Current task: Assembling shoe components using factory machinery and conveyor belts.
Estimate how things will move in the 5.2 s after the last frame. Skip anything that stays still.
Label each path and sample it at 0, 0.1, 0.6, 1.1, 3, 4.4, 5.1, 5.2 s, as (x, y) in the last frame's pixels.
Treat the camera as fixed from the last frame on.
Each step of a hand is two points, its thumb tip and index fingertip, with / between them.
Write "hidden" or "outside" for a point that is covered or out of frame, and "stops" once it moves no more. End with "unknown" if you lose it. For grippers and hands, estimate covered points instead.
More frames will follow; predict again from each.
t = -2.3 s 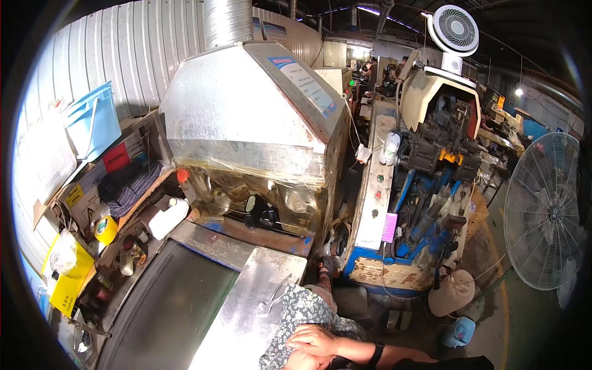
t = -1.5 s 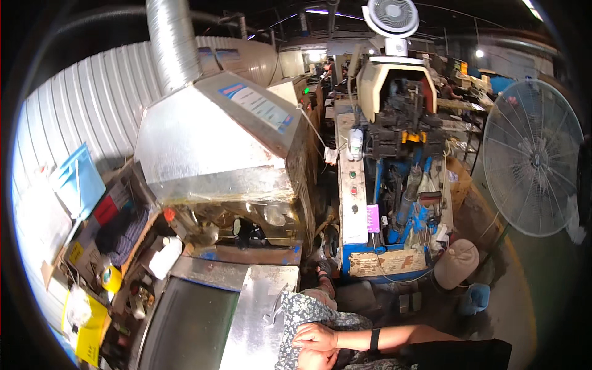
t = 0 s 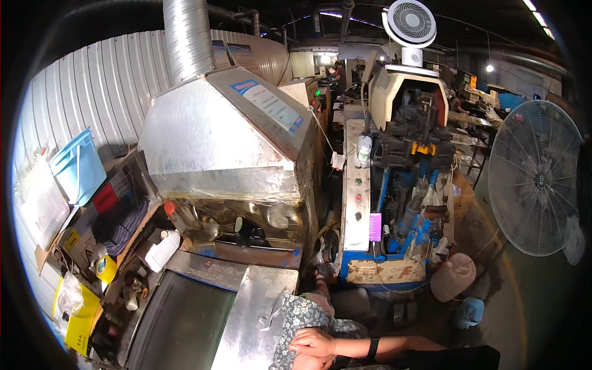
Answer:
black leather shoe on a last with white insole: hidden hidden hidden hidden (266, 344) (325, 339) (316, 334) (314, 330)
left hand: (325, 355)/(326, 343) (322, 353)/(324, 341) (321, 355)/(322, 346) (323, 358)/(324, 352) outside/(253, 353) (323, 318)/(307, 295) (309, 320)/(300, 305) (306, 317)/(296, 303)
right hand: (295, 349)/(291, 347) (295, 349)/(291, 349) (296, 352)/(291, 351) (297, 352)/(292, 350) (274, 314)/(267, 290) (338, 336)/(334, 329) (331, 330)/(329, 323) (325, 329)/(329, 316)

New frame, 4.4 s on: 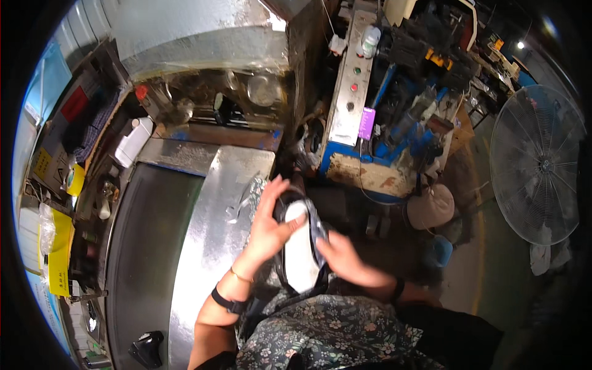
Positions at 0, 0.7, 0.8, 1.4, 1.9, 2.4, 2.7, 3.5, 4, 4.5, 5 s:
black leather shoe on a last with white insole: (301, 245) (293, 242) (291, 236) (280, 244) (286, 246) (287, 253) (282, 250) (340, 263) (261, 124) (237, 124) (237, 124)
black leather shoe on a last with white insole: (148, 349) (148, 349) (148, 349) (148, 349) (148, 349) (148, 349) (148, 349) (148, 349) (148, 349) (145, 340) (143, 332)
left hand: (300, 215)/(285, 183) (283, 216)/(275, 195) (281, 212)/(271, 192) (258, 222)/(255, 219) (254, 242)/(260, 229) (289, 216)/(289, 199) (284, 211)/(286, 196) (257, 207)/(248, 195) (259, 213)/(248, 198) (222, 226)/(211, 213) (150, 320)/(151, 335)
right hand: (315, 241)/(311, 230) (308, 232)/(306, 222) (301, 230)/(308, 214) (287, 248)/(301, 217) (292, 254)/(303, 221) (301, 202)/(284, 193) (290, 208)/(275, 199) (373, 243)/(361, 239) (258, 133)/(266, 120) (268, 270)/(263, 266) (261, 267)/(256, 263)

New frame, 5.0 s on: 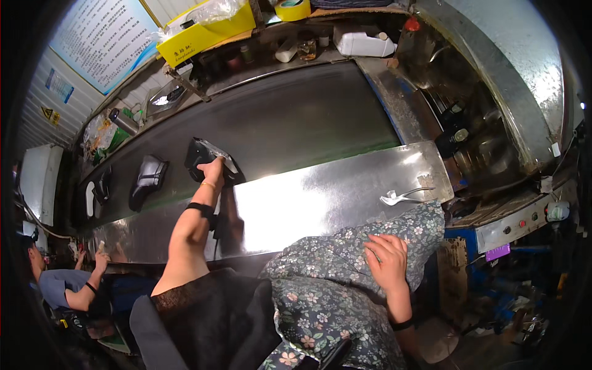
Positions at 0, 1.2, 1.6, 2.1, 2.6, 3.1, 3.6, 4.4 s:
black leather shoe on a last with white insole: (209, 160) (410, 296) (427, 284) (419, 277) (411, 266) (404, 274) (410, 280) (365, 235)
left hand: (221, 156)/(204, 163) (409, 276)/(432, 236) (434, 256)/(447, 228) (431, 255)/(440, 229) (419, 228)/(409, 224) (397, 225)/(405, 224) (439, 254)/(446, 245) (368, 198)/(358, 200)
right hand: (371, 251)/(372, 244) (415, 268)/(431, 249) (438, 278)/(424, 271) (421, 265)/(432, 262) (404, 264)/(426, 256) (402, 281)/(428, 267) (444, 255)/(442, 242) (342, 259)/(341, 242)

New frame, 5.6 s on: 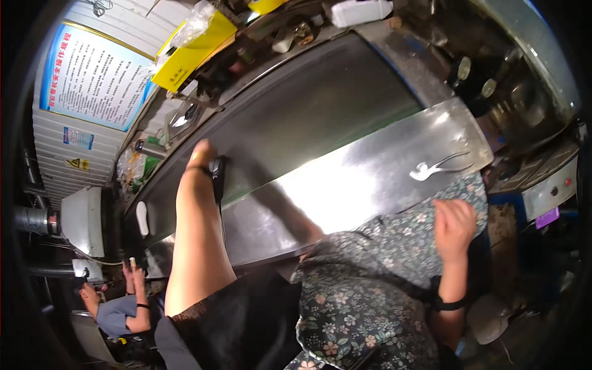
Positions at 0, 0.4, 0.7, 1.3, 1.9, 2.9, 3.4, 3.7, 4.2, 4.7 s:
black leather shoe on a last with white insole: (216, 176) (228, 172) (239, 162) (407, 203) (440, 264) (443, 272) (445, 261) (435, 248) (435, 253) (428, 257)
left hand: (217, 153)/(215, 148) (219, 182)/(209, 192) (251, 176)/(234, 178) (341, 211)/(381, 227) (455, 280)/(483, 228) (455, 257)/(473, 221) (455, 204)/(476, 200) (439, 224)/(441, 198) (456, 198)/(467, 202) (468, 239)/(481, 227)
right hand: (441, 211)/(439, 203) (446, 207)/(444, 199) (448, 204)/(446, 199) (499, 234)/(515, 182) (463, 267)/(482, 239) (455, 269)/(460, 255) (451, 276)/(473, 254) (429, 261)/(463, 249) (435, 270)/(465, 254) (474, 233)/(470, 220)

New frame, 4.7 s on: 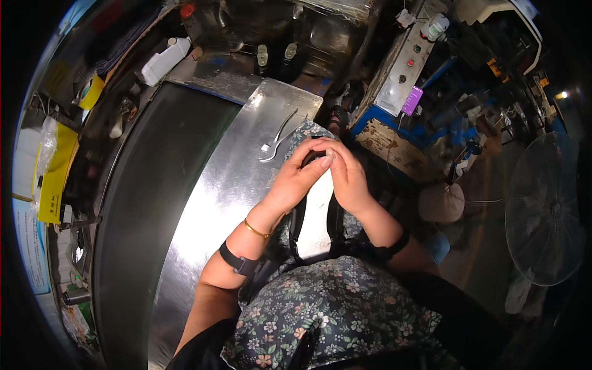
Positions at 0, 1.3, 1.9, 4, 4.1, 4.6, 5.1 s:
black leather shoe on a last with white insole: (262, 61) (262, 61) (267, 54) (278, 55) stops
black leather shoe on a last with white insole: (316, 205) (345, 69) (315, 59) (333, 58) stops
left hand: (329, 161)/(331, 146) (284, 152)/(277, 133) (281, 77)/(265, 57) (233, 176)/(230, 163) (233, 176)/(230, 163) (236, 175)/(233, 162) (238, 173)/(234, 160)
right hand: (329, 153)/(317, 149) (347, 86)/(365, 78) (306, 79)/(321, 71) (440, 172)/(441, 177) stops

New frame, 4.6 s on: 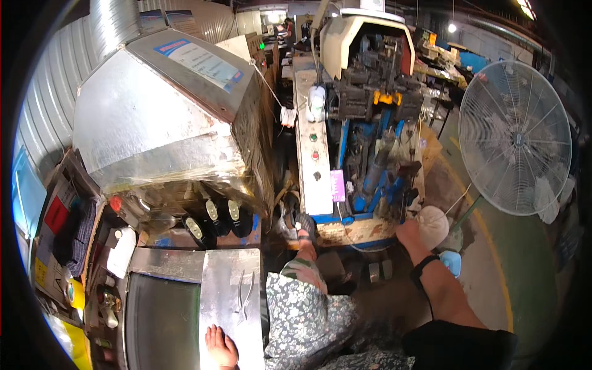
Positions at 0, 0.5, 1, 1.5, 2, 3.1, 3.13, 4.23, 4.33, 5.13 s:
left hand: (228, 337)/(221, 327) (229, 336)/(220, 326) (259, 330)/(234, 322) (263, 326)/(242, 312) (270, 314)/(263, 303) (321, 320)/(316, 309) stops

